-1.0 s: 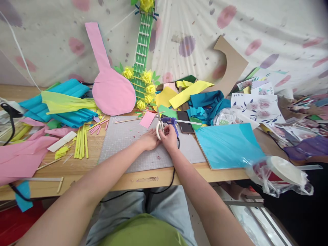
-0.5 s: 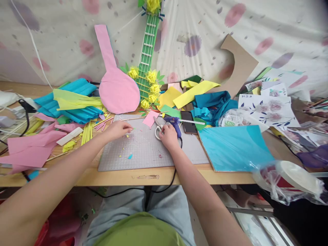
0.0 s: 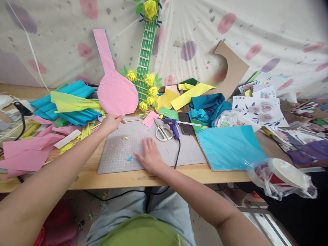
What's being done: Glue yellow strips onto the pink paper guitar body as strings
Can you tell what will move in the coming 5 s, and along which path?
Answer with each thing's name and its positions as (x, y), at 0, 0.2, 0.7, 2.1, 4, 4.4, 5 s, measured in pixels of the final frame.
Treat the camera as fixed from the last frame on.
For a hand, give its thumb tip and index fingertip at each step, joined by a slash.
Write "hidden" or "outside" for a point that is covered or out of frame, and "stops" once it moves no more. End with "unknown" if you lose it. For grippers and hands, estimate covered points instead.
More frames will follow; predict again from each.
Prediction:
pink paper guitar body: (117, 91) (117, 91) (117, 91) (117, 87) (126, 128) stops
left hand: (125, 116)/(124, 124) (119, 118)/(116, 123) (102, 130)/(97, 130) (120, 100)/(132, 101) (92, 135)/(87, 132) (93, 135)/(88, 130) (120, 130)/(122, 128)
right hand: (135, 153)/(143, 139) (120, 150)/(122, 133) (121, 134)/(126, 126) (123, 109)/(127, 107) (147, 128)/(152, 124) (147, 129)/(150, 126) (155, 126)/(154, 126)

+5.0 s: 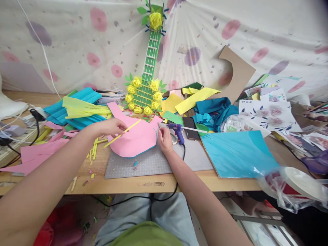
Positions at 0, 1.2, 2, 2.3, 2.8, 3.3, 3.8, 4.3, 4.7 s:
long yellow paper strip: (122, 133) (95, 143) hidden hidden hidden hidden hidden hidden hidden
yellow paper strip: hidden hidden (109, 120) (137, 125) (139, 125) (137, 123) (131, 123) (139, 140) (140, 142)
right hand: (160, 131)/(158, 131) (156, 137)/(157, 134) (158, 134)/(159, 132) (140, 131)/(142, 134) (140, 130)/(140, 135) (138, 135)/(140, 139) (175, 143)/(178, 145) (173, 130)/(176, 130) (178, 128)/(177, 131)

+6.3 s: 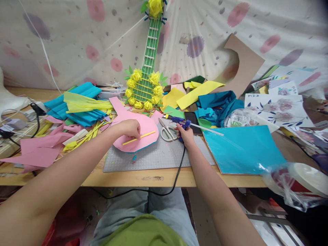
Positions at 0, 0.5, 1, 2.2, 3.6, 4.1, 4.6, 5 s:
blue hot glue gun: (181, 122) (182, 122) (174, 117) (160, 125) (159, 120) (160, 119) (162, 117) (163, 115)
yellow paper strip: (139, 138) (138, 126) (140, 122) (138, 121) (139, 124) (139, 125) (138, 127) (138, 129)
left hand: (138, 139)/(138, 138) (140, 128)/(138, 127) (143, 123)/(142, 123) (141, 119)/(139, 123) (143, 120)/(141, 125) (143, 122)/(141, 127) (142, 124)/(140, 130) (142, 125)/(141, 131)
right hand: (177, 124)/(176, 129) (178, 123)/(176, 126) (169, 119)/(166, 126) (158, 131)/(163, 136) (157, 125)/(162, 131) (157, 123)/(162, 128) (158, 120)/(163, 126) (159, 119)/(165, 126)

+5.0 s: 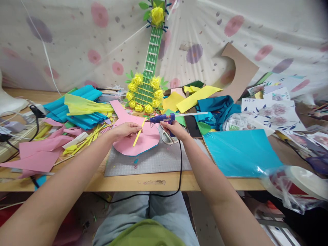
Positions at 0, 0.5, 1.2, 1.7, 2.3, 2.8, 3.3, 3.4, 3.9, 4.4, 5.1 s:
blue hot glue gun: (165, 119) (167, 119) (183, 124) (183, 126) stops
yellow paper strip: (139, 132) (139, 133) (137, 132) (137, 138) (138, 140) (140, 138) (141, 142) stops
left hand: (144, 129)/(142, 134) (144, 130)/(142, 135) (141, 130)/(139, 133) (139, 138)/(137, 139) (143, 139)/(140, 140) (140, 134)/(137, 136) (138, 143)/(135, 144) stops
right hand: (161, 122)/(166, 130) (163, 121)/(168, 129) (177, 125)/(179, 130) unknown

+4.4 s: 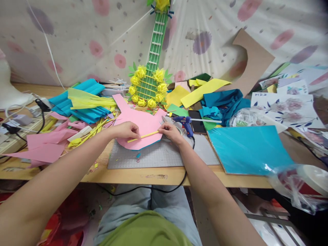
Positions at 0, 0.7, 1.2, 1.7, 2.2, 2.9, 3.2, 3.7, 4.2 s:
right hand: (158, 130)/(160, 131) (158, 129)/(159, 131) (157, 129)/(158, 130) (157, 129)/(158, 130) (158, 131)/(158, 131) (163, 123)/(162, 124) (159, 130)/(160, 130) (158, 131)/(159, 132) (155, 129)/(162, 119)

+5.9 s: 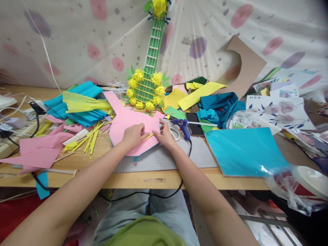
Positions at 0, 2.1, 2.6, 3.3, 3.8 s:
yellow paper strip: hidden hidden (107, 118) (139, 132) (139, 133)
right hand: (152, 131)/(158, 122) (162, 127)/(165, 125) (163, 126)/(165, 126) (164, 125)/(165, 127) (182, 137)/(187, 143)

